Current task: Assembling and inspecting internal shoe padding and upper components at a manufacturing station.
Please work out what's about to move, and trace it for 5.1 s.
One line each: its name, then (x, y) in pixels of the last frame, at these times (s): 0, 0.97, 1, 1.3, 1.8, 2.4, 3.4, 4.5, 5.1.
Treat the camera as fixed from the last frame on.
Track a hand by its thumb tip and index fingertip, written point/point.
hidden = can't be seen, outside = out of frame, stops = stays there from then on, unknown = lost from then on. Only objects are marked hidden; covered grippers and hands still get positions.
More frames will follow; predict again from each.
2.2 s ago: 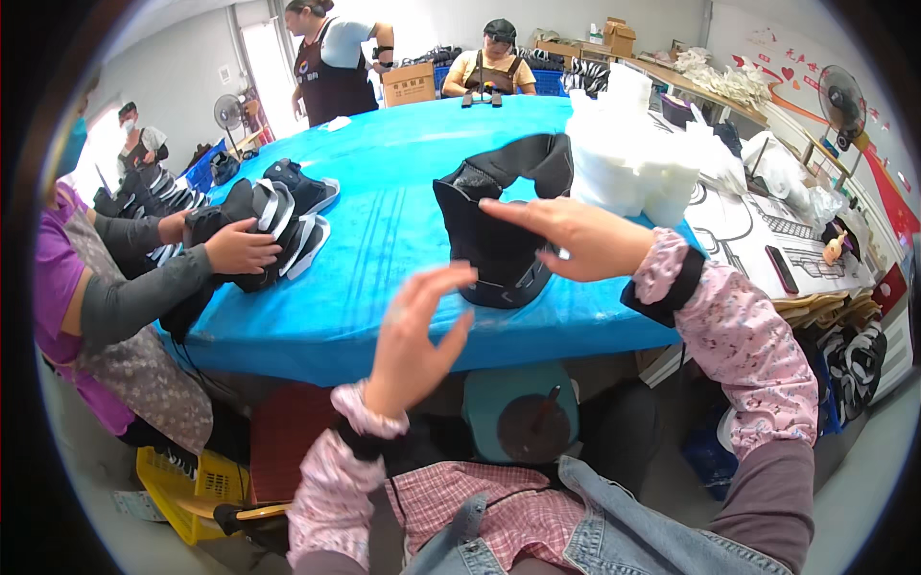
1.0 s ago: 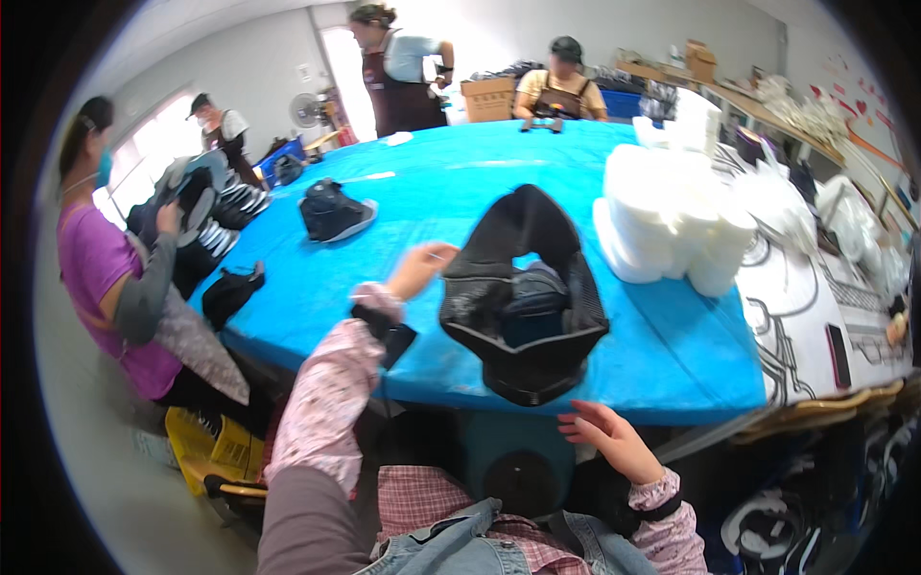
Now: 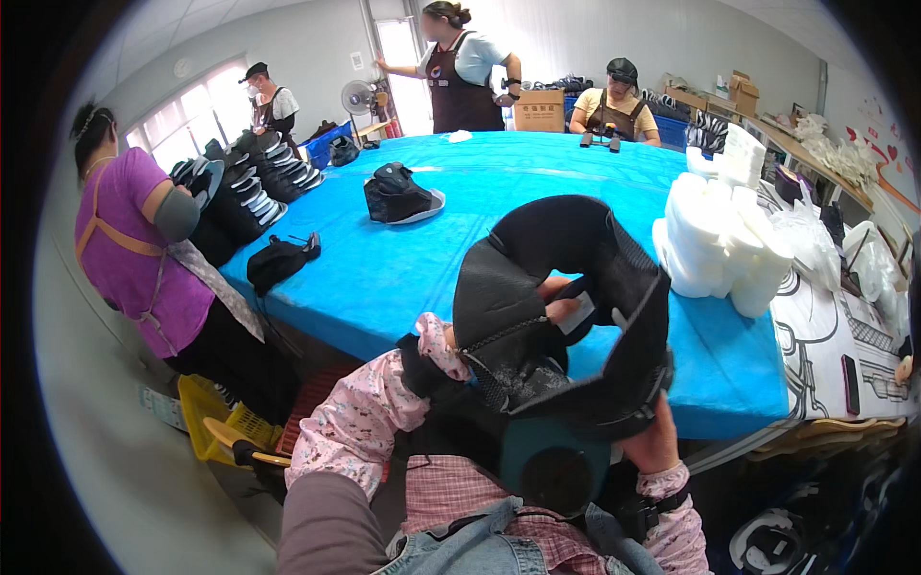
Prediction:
black shoe upper with lining: (568, 331) (583, 403) (581, 403) (650, 352) (639, 317) (631, 311) (627, 294) (575, 296) (561, 291)
left hand: (578, 303)/(587, 293) (504, 356)/(525, 355) (503, 357)/(524, 355) (457, 257)/(475, 250) (607, 195)/(593, 199) (602, 204)/(596, 184) (614, 353)/(612, 335) (540, 332)/(564, 302) (539, 335)/(548, 302)
right hand: (663, 389)/(628, 370) (669, 473)/(636, 386) (668, 472)/(636, 384) (725, 423)/(694, 369) (664, 424)/(670, 408) (687, 367)/(665, 347) (642, 343)/(644, 324) (593, 360)/(596, 344) (560, 298)/(557, 300)

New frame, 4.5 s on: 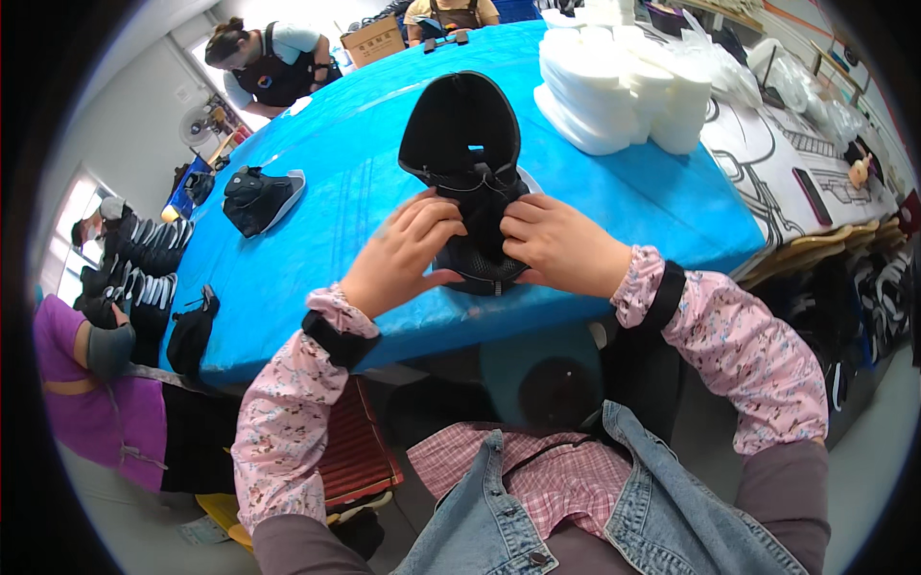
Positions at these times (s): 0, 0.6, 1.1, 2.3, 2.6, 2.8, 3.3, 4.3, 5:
black shoe upper with lining: (475, 208) (455, 210) (465, 208) (475, 212) (449, 214) (431, 182) (505, 242) (578, 226) (573, 232)
left hand: (453, 268)/(462, 225) (454, 273)/(444, 234) (453, 268)/(453, 233) (473, 278)/(473, 238) (464, 277)/(459, 244) (464, 208)/(428, 197) (460, 237)/(487, 221) (491, 123)/(444, 118) (600, 299)/(577, 206)
right hand: (527, 271)/(522, 252) (460, 217)/(458, 220) (470, 221)/(469, 217) (479, 224)/(478, 219) (477, 212)/(466, 192) (558, 251)/(548, 238) (556, 261)/(533, 229) (650, 286)/(595, 242) (658, 249)/(609, 209)

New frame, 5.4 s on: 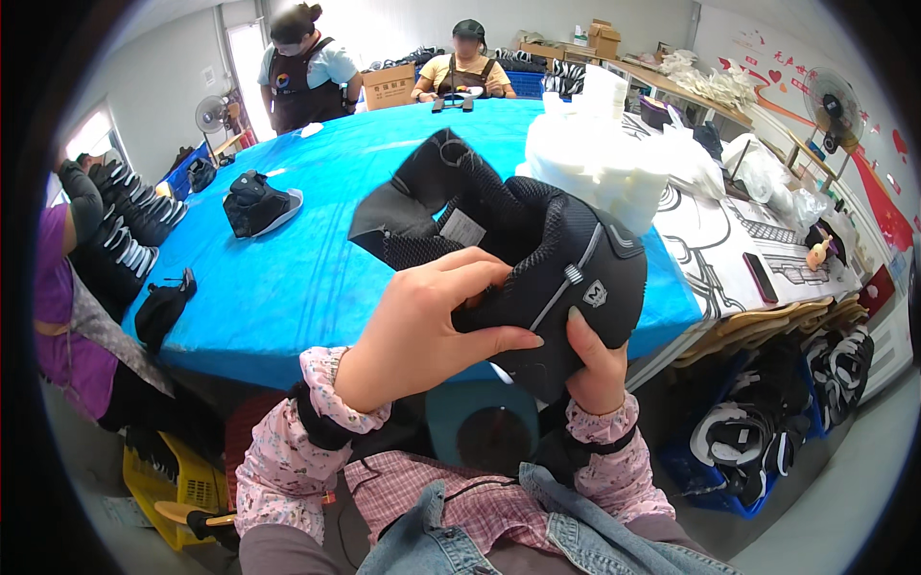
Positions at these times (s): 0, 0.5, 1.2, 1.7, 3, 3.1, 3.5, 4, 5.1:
black shoe upper with lining: (532, 266) (517, 278) (498, 272) (473, 249) (450, 263) (452, 263) (462, 259) (468, 260) (455, 282)
left hand: (524, 340)/(509, 280) (506, 328)/(488, 293) (505, 323)/(492, 299) (466, 318)/(457, 303) (425, 313)/(431, 286) (429, 311)/(436, 283) (441, 308)/(451, 275) (435, 308)/(440, 284) (436, 303)/(436, 267)
right hand: (572, 312)/(566, 271) (564, 298)/(549, 272) (543, 292)/(532, 273) (490, 314)/(492, 297) (423, 275)/(421, 283) (430, 274)/(428, 284) (468, 273)/(468, 265) (473, 298)/(479, 285) (448, 230)/(480, 237)

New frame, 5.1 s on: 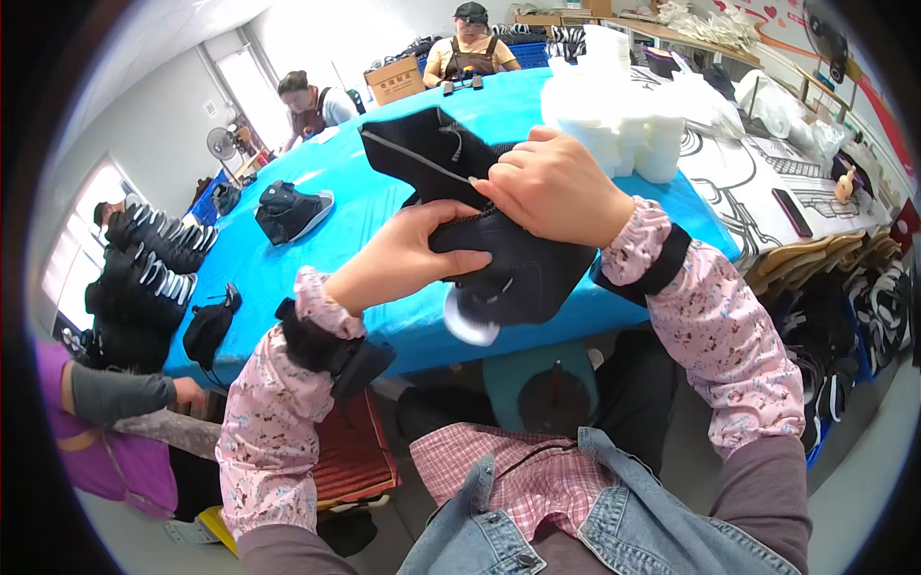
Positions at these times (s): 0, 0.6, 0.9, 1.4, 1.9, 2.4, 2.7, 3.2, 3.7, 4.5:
black shoe upper with lining: (497, 237) (441, 203) (435, 239) (422, 241) (422, 228) (478, 243) (490, 243) (485, 240) (516, 249) (578, 238)
left hand: (482, 259)/(476, 228) (433, 217)/(436, 193) (427, 238)/(442, 213) (440, 247)/(428, 216) (445, 249)/(428, 219) (406, 307)/(405, 272) (424, 322)/(417, 263) (431, 296)/(437, 275) (458, 289)/(477, 270) (522, 237)/(544, 226)
right hand: (483, 189)/(514, 192) (528, 152)/(542, 134) (473, 274)/(493, 236) (479, 257)/(481, 245) (494, 268)/(486, 241) (577, 222)/(535, 226) (565, 271)/(534, 253) (545, 292)/(523, 272) (579, 287)/(538, 259) (625, 283)/(584, 262)

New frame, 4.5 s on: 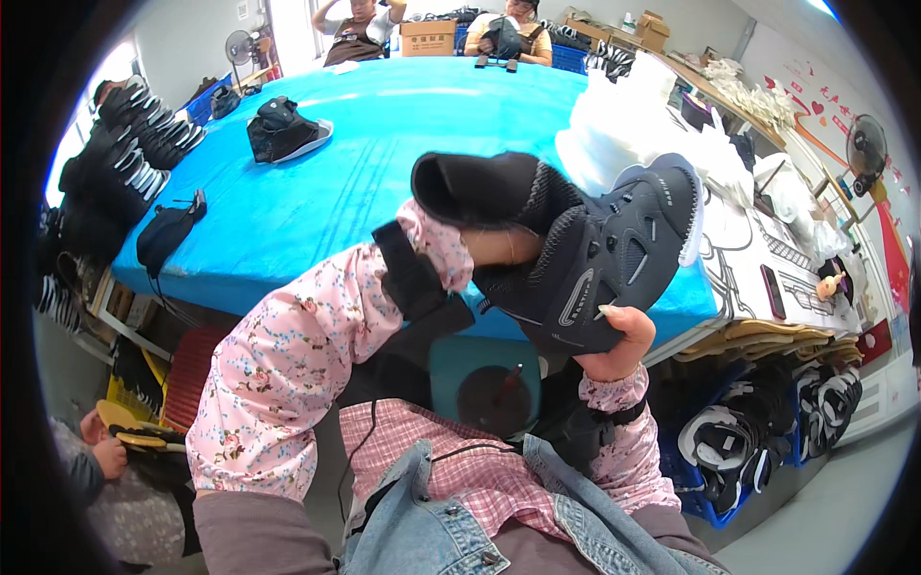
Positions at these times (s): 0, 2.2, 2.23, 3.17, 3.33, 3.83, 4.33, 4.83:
black shoe upper with lining: (583, 252) (545, 181) (543, 175) (541, 223) (531, 220) (528, 226) (509, 221) (520, 217)
left hand: (528, 232)/(552, 228) (534, 237)/(518, 214) (527, 233)/(513, 208) (510, 221)/(522, 212) (514, 221)/(527, 213) (494, 230)/(500, 230) (466, 266)/(493, 237) (491, 270)/(507, 246)
right hand: (614, 310)/(580, 277) (594, 275)/(583, 261) (592, 286)/(589, 273) (530, 264)/(533, 249) (530, 263)/(534, 249) (524, 267)/(517, 244) (525, 285)/(524, 262) (502, 275)/(512, 255)

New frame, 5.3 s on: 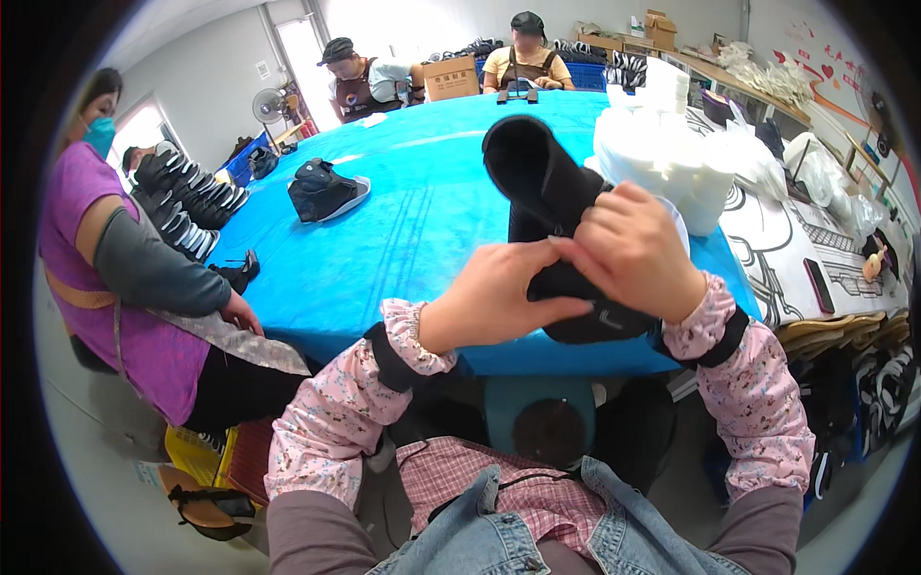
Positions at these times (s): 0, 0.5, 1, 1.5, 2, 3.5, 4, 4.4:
black shoe upper with lining: (576, 252) (530, 257) (532, 261) (534, 288) (481, 241) (496, 272) (481, 256) (481, 239)
left hand: (578, 307)/(569, 266) (529, 285)/(518, 250) (537, 310)/(533, 271) (530, 343)/(511, 318) (400, 230)/(428, 223) (409, 245)/(439, 241) (412, 221)/(435, 234) (468, 263)/(457, 229)
right hand: (567, 245)/(595, 246) (511, 220)/(544, 234) (524, 233)/(553, 239) (542, 241)/(563, 250) (564, 261)/(562, 240) (508, 286)/(491, 288) (494, 292)/(487, 287) (510, 278)/(498, 263)

